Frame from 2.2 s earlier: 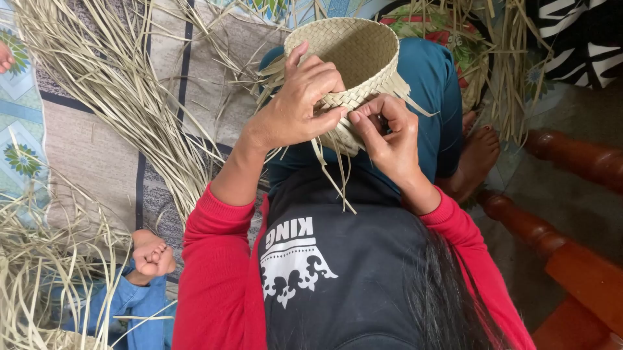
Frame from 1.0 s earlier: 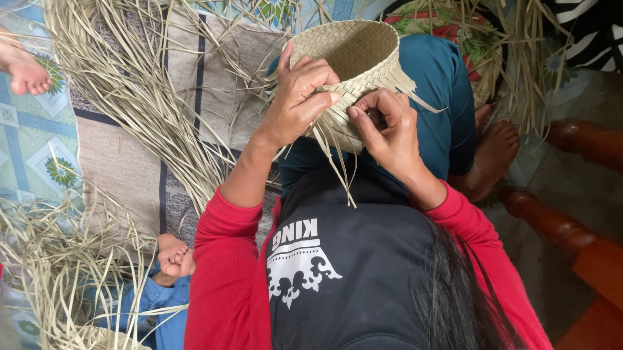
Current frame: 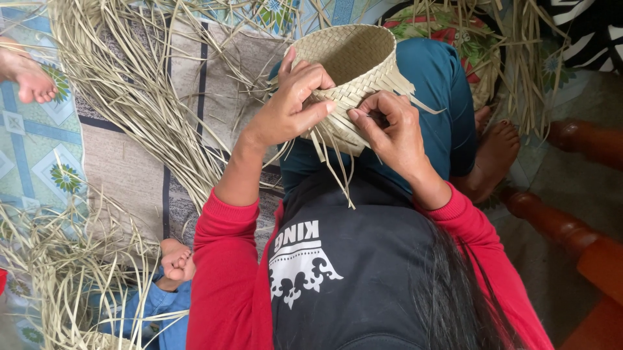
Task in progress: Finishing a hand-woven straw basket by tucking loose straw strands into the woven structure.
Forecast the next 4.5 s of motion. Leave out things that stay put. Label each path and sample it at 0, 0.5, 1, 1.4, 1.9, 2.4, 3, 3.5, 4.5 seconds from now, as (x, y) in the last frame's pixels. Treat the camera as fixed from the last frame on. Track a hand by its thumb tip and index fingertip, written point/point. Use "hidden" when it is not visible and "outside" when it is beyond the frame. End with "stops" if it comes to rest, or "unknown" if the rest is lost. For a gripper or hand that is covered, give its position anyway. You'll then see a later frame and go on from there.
woven straw basket: (347, 84) (347, 84) (344, 93) (352, 96) (346, 73) (338, 84) (355, 96) (341, 98) (326, 101)
left hand: (328, 105)/(325, 99) (336, 104)/(328, 94) (340, 97)/(327, 97) (332, 230)/(347, 109) outside/(447, 284) outside/(487, 334) (346, 91)/(341, 79) (362, 123)/(349, 108) (336, 162)/(334, 130)
right hand: (350, 114)/(362, 120) (359, 118)/(361, 117) (378, 125)/(378, 125) (372, 106)/(372, 87) (407, 58)/(412, 70) (387, 44)/(375, 39) (392, 121)/(377, 106) (387, 93)/(383, 62) (377, 111)/(374, 81)

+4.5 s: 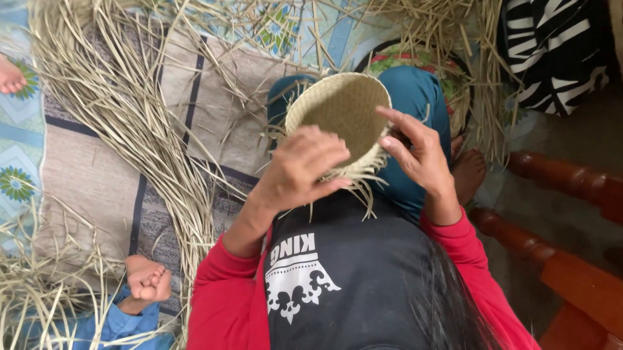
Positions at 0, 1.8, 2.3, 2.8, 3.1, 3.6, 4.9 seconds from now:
woven straw basket: (338, 124) (326, 153) (300, 74) (351, 122) (345, 126) (449, 109) (350, 114)
thin dark metal weaving pin: hidden hidden hidden hidden (401, 183) hidden (401, 102)
left hand: (347, 181)/(345, 151) (311, 182)/(235, 99) (201, 68)/(218, 62) (335, 161)/(298, 100) (329, 175)/(292, 115) (400, 165)/(394, 98) (361, 138)/(306, 60)

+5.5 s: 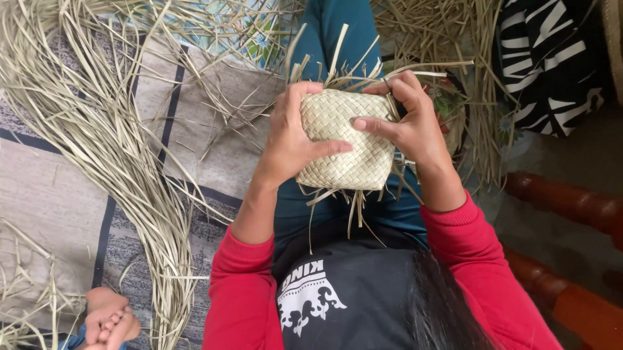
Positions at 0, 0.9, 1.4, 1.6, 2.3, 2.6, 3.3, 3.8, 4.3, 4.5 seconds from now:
woven straw basket: (346, 136) (350, 142) (340, 127) (340, 123) (333, 120) (333, 116) (350, 108) (352, 108) (356, 124) (352, 123)
thin dark metal weaving pin: (392, 104) hidden hidden hidden hidden hidden hidden hidden (438, 151) (432, 157)
left hand: (354, 151)/(321, 87) (334, 110)/(323, 80) (388, 170)/(356, 125) (385, 164)/(360, 126) (379, 161)/(370, 138) (367, 163)/(380, 158) (356, 170)/(355, 118) (347, 160)/(346, 126) (367, 186)/(336, 133) (386, 193)/(365, 136)
right hand: (352, 127)/(366, 93) (380, 92)/(379, 84) (394, 144)/(376, 120) (391, 149)/(373, 127) (389, 150)/(372, 132) (389, 143)/(378, 128) (366, 167)/(364, 125) (377, 164)/(375, 152) (444, 125)/(436, 118) (415, 131)/(405, 127)

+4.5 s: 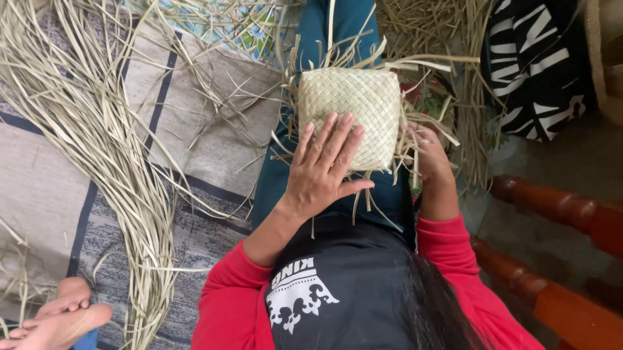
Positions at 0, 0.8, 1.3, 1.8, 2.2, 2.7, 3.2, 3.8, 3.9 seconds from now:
woven straw basket: (349, 119) (360, 128) (348, 137) (352, 148) (366, 156) (362, 105) (333, 102) (324, 126) (319, 124)
thin dark metal weaving pin: (425, 157) (399, 182) (380, 201) hidden hidden hidden hidden (461, 138) (453, 142)
left hand: (380, 188)/(363, 129) (315, 179)/(282, 118) (333, 152)/(313, 92) (297, 97)/(322, 92) (287, 111)/(319, 116) (336, 130)/(338, 95) (339, 107)/(342, 113) (344, 171)/(347, 167) (342, 170)/(346, 166)
right hand: (409, 131)/(399, 127) (432, 114)/(395, 110) (443, 158)/(400, 161) (351, 185)/(345, 136) (373, 178)/(372, 162) (416, 105)/(393, 99) (400, 115)/(372, 105) (441, 130)/(434, 107) (435, 134)/(428, 109)

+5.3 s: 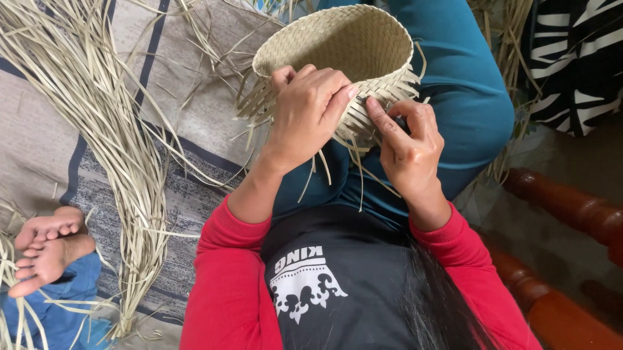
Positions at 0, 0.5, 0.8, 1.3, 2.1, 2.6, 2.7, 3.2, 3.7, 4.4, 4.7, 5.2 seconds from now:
woven straw basket: (336, 70) (336, 72) (333, 68) (332, 64) (320, 56) (312, 54) (311, 54) (312, 55) (311, 54) (316, 61) stops
thin dark metal weaving pin: hidden hidden hidden (355, 80) (332, 87) (325, 83) (323, 84) (320, 85) (318, 85) (323, 92) (328, 94) (348, 96)
left hand: (356, 86)/(346, 98) (353, 82)/(346, 95) (352, 88)/(344, 101) (336, 89)/(345, 67) (318, 82)/(311, 76) (296, 80)/(296, 84) (295, 80)/(293, 86) (289, 84)/(288, 97) (289, 88)/(288, 99) (296, 84)/(291, 93) (300, 81)/(291, 90) (305, 91)/(308, 64)
right hand: (386, 114)/(364, 101) (379, 115)/(364, 96) (372, 109)/(357, 93) (367, 81)/(360, 23) (336, 89)/(334, 38) (328, 88)/(325, 39) (327, 87)/(325, 39) (326, 88)/(322, 41) (324, 91)/(320, 44) (332, 96)/(322, 50) (340, 98)/(324, 52) (369, 109)/(361, 51)

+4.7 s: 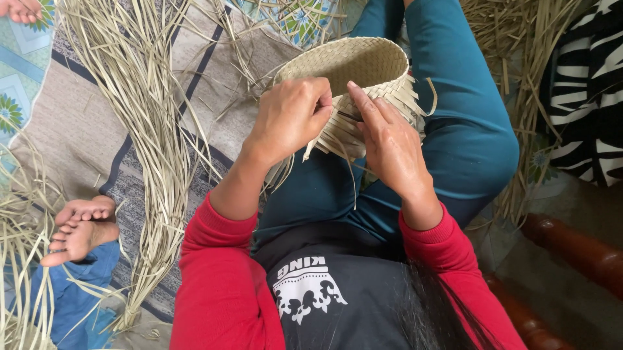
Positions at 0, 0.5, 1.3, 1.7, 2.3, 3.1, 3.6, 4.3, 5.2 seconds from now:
woven straw basket: (345, 87) (344, 89) (335, 87) (339, 83) (333, 83) (334, 82) (329, 80) (333, 81) (336, 80)
thin dark metal weaving pin: (349, 117) (367, 120) (373, 138) (375, 128) (382, 125) (381, 126) (375, 128) (381, 123) (387, 117)
left hand: (325, 103)/(317, 111) (329, 113)/(334, 90) (345, 118)/(337, 119) (358, 126)/(357, 100) (339, 117)/(343, 103) (329, 110)/(329, 90) (338, 116)/(325, 109) (340, 112)/(330, 113) (358, 116)/(342, 102)
right hand: (360, 122)/(349, 80) (386, 134)/(382, 81) (344, 129)/(347, 128) (358, 121)/(358, 123) (372, 118)/(371, 121) (371, 121)/(372, 122) (357, 120)/(368, 119) (358, 117)/(368, 121) (366, 111)/(374, 114)

